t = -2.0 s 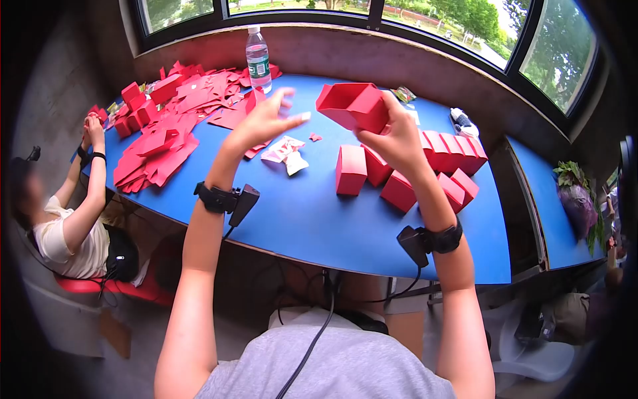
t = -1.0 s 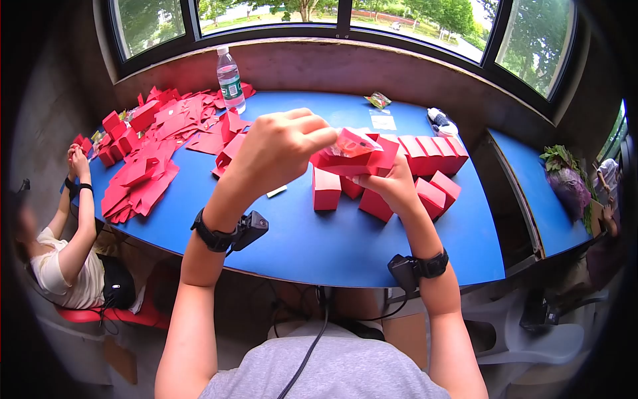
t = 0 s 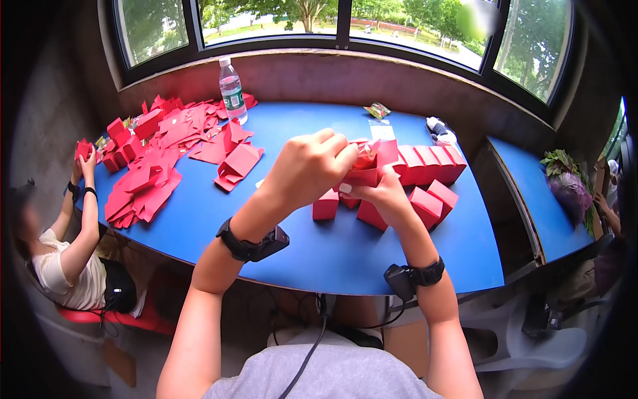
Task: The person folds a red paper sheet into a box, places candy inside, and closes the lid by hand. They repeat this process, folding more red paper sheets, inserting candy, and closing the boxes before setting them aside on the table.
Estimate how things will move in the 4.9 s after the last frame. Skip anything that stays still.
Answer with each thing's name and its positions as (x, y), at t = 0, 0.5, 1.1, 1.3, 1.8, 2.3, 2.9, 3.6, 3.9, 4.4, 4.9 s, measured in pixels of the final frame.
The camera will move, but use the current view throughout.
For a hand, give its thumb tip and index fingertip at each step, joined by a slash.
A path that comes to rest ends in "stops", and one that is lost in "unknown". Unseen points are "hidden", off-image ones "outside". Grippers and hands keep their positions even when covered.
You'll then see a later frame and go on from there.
red paper box: (371, 166) (379, 159) (367, 165) (363, 167) (355, 157) (351, 164) (348, 165) (347, 161) (312, 135) (332, 152) (332, 152)
pink and orange candy packet: (363, 156) (377, 158) (373, 161) (365, 165) hidden hidden hidden hidden hidden hidden hidden
left hand: (339, 159)/(346, 154) (338, 166)/(362, 164) (348, 143)/(345, 135) (345, 150)/(348, 139) (344, 152)/(331, 116) (354, 162)/(360, 149) (341, 170)/(361, 161) (346, 163)/(360, 141) (319, 132)/(312, 110) (287, 120)/(275, 106) (177, 149)/(172, 141)
right hand: (342, 188)/(346, 169) (356, 173)/(358, 157) (349, 178)/(354, 159) (351, 178)/(368, 135) (362, 161)/(372, 138) (375, 154)/(359, 142) (366, 157)/(357, 147) (376, 151)/(359, 146) (391, 145)/(376, 141) (382, 149)/(373, 148) (380, 156)/(371, 155)

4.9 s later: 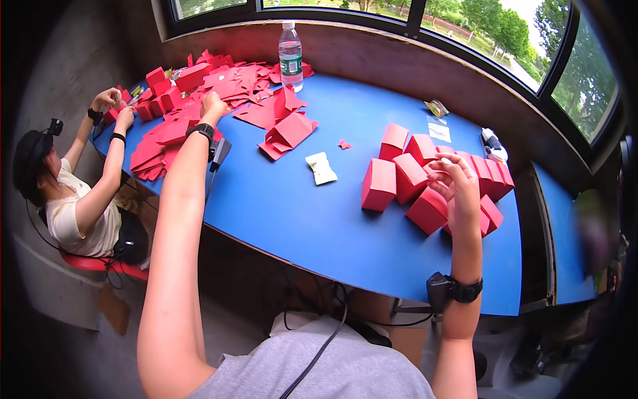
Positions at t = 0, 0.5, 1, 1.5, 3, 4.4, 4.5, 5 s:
flat red paper sheet: hidden hidden hidden (202, 76) (270, 112) stops
bunch of red paper sheets: (237, 84) (237, 84) (237, 84) (237, 84) (237, 84) (247, 79) (243, 76) (252, 61)
left hand: (221, 106)/(216, 97) (223, 103)/(216, 91) (217, 119)/(206, 110) (206, 58)/(207, 58) (210, 98)/(207, 100) (226, 84)/(226, 85) (217, 72)/(217, 73) (252, 43)/(244, 34)
right hand: (448, 160)/(439, 155) (451, 163)/(444, 156) (447, 163)/(439, 158) (447, 162)/(439, 158) (435, 164)/(430, 156) stops

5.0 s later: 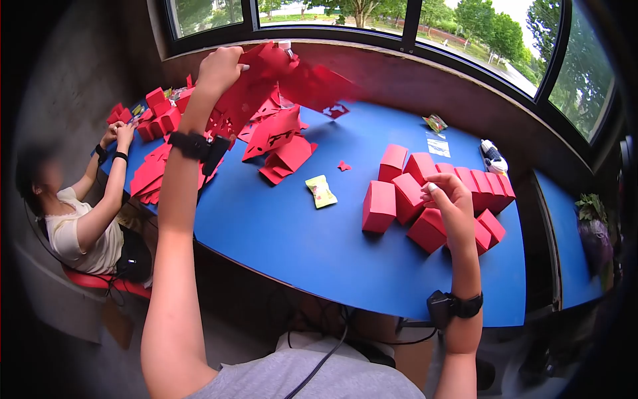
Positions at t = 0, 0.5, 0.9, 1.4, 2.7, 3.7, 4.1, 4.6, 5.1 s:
bunch of red paper sheets: (249, 85) (219, 105) (221, 71) (233, 116) stops
flat red paper sheet: (321, 90) (373, 144) (373, 144) (373, 144) (378, 140) (392, 132) (393, 134) (308, 96) (286, 123)
left hand: (248, 66)/(240, 57) (206, 76)/(192, 79) (199, 54)/(195, 54) (290, 106)/(282, 89) (361, 135)/(341, 130) (381, 139)/(348, 122) (381, 145)/(369, 131) (295, 77)/(286, 85) (166, 165)/(148, 172)
right hand: (432, 185)/(427, 178) (433, 185)/(429, 179) (430, 186)/(427, 181) (430, 188)/(425, 181) (434, 186)/(429, 179) (442, 183)/(440, 176) (443, 183)/(441, 176) (439, 184)/(436, 176) (438, 183)/(433, 178)

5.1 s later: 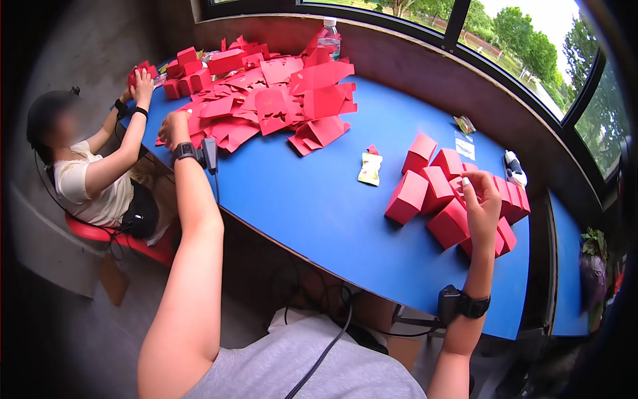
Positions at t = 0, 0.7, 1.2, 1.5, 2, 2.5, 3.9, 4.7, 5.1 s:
small stack of red paper sheets: (184, 125) (183, 123) (199, 64) (285, 30) (393, 110) (387, 114) (380, 122) stops
red paper box blank: hidden hidden hidden hidden hidden hidden (498, 153) (441, 154) (426, 149)
left hand: (190, 123)/(170, 128) (194, 120)/(174, 133) (185, 66)/(176, 66) (251, 26)/(235, 24) (371, 87)/(363, 93) (368, 86)/(361, 86) (456, 209)/(457, 151) (434, 204)/(447, 116) (422, 137)/(437, 143)
right hand: (467, 181)/(462, 175) (466, 182)/(463, 175) (465, 182)/(462, 176) (462, 182)/(460, 176) (465, 176)/(463, 164) (461, 179)/(458, 172) (504, 178)/(493, 164) (425, 202)/(436, 184) (427, 202)/(448, 155)

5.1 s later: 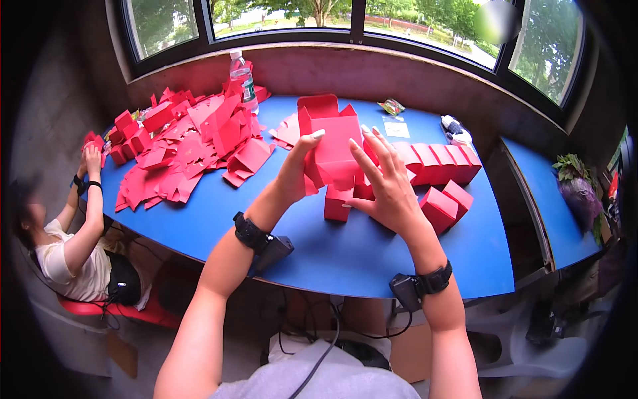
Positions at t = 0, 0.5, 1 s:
red paper box blank: (331, 145) (358, 160) (370, 165)
left hand: (319, 135)/(344, 135) (333, 139)/(331, 111) (361, 184)/(361, 128)
right hand: (354, 193)/(349, 142) (367, 182)/(384, 141) (361, 181)/(394, 135)

